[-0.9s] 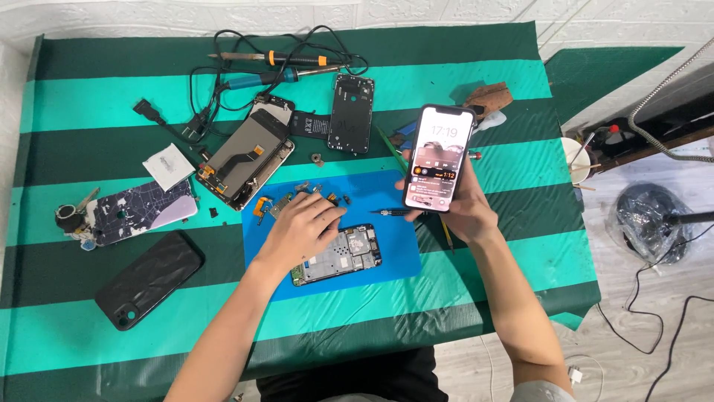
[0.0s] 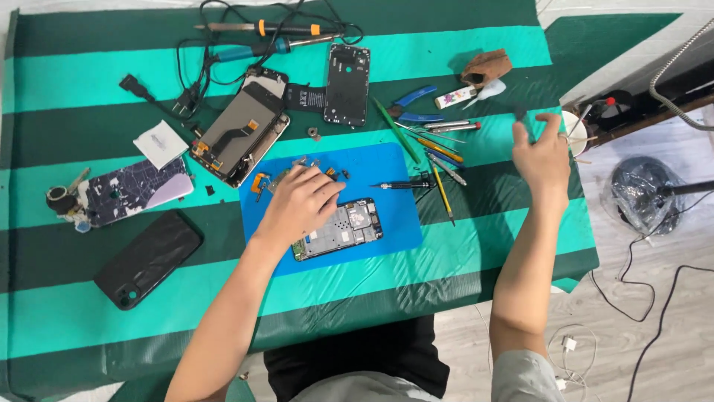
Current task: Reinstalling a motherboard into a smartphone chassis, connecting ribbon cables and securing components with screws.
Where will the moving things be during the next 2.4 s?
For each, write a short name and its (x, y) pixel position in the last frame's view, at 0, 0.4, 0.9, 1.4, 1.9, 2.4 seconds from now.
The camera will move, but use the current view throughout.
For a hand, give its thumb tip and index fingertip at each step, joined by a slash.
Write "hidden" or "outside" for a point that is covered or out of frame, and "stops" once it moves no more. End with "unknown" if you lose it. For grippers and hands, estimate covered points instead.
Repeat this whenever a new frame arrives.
black smartphone: (538, 143) (517, 154) stops
tiny dark phone component: hidden hidden hidden (338, 187) (356, 196) (339, 194)
left hand: (337, 189)/(341, 190) (337, 192)/(344, 183) (335, 185)/(343, 176) (338, 188)/(348, 167) (354, 199)/(353, 169) (341, 196)/(346, 172)
right hand: (518, 125)/(538, 122) (497, 147)/(534, 131) (451, 128)/(458, 119) (381, 190)/(378, 178) (357, 198)/(354, 191) (362, 187)/(359, 182)

